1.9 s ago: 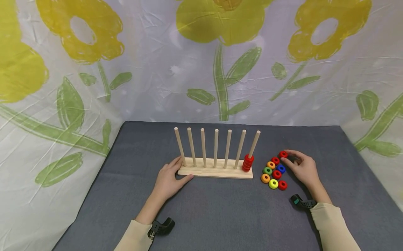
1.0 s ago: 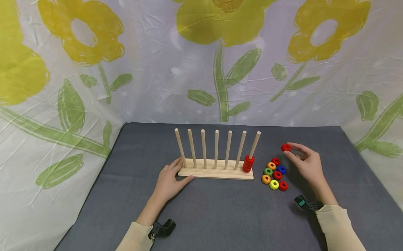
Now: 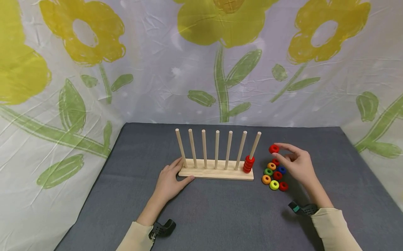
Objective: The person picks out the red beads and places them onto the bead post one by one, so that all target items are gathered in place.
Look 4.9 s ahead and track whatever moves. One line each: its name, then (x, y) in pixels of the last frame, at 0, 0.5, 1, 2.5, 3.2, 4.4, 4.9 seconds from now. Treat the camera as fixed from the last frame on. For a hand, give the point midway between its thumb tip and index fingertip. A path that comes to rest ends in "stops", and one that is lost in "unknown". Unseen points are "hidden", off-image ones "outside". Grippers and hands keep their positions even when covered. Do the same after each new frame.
red wooden bead: (274, 149) (266, 151) (260, 151) (264, 127) (262, 130) (259, 133) (259, 134)
right hand: (267, 149) (260, 153) (253, 153) (258, 128) (256, 132) (254, 135) (254, 136)

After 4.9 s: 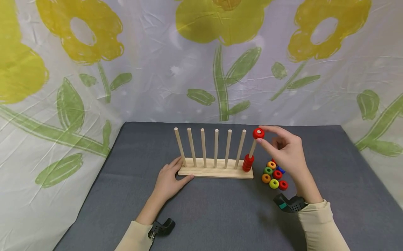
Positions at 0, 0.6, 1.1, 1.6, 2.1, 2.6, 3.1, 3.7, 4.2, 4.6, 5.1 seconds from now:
red wooden bead: (258, 133) (258, 133) (250, 155) stops
right hand: (253, 135) (252, 135) (253, 134) (253, 134) (254, 135) (270, 142) (278, 151) (276, 155) (274, 157) stops

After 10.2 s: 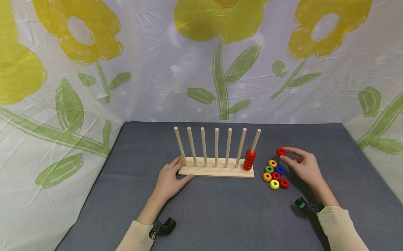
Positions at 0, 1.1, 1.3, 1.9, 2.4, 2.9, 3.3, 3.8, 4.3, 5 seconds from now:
red wooden bead: (281, 152) (279, 150) (278, 149) (276, 149) (275, 148) (273, 149) (270, 149) (271, 144) (270, 139) (270, 130)
right hand: (274, 152) (273, 150) (272, 150) (270, 149) (269, 149) (268, 151) (266, 151) (265, 146) (265, 141) (265, 132)

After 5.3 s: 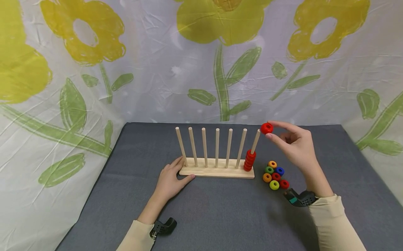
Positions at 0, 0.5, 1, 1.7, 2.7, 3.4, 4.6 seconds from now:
red wooden bead: (267, 128) (261, 129) (260, 131) (258, 133) (258, 133) (257, 135) (253, 150)
right hand: (262, 130) (257, 131) stops

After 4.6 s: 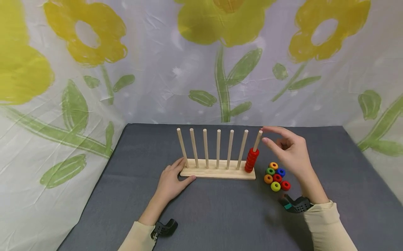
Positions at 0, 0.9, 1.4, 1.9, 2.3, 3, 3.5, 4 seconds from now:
right hand: (257, 135) (289, 159) (290, 175) (284, 178) (282, 180) (280, 184) stops

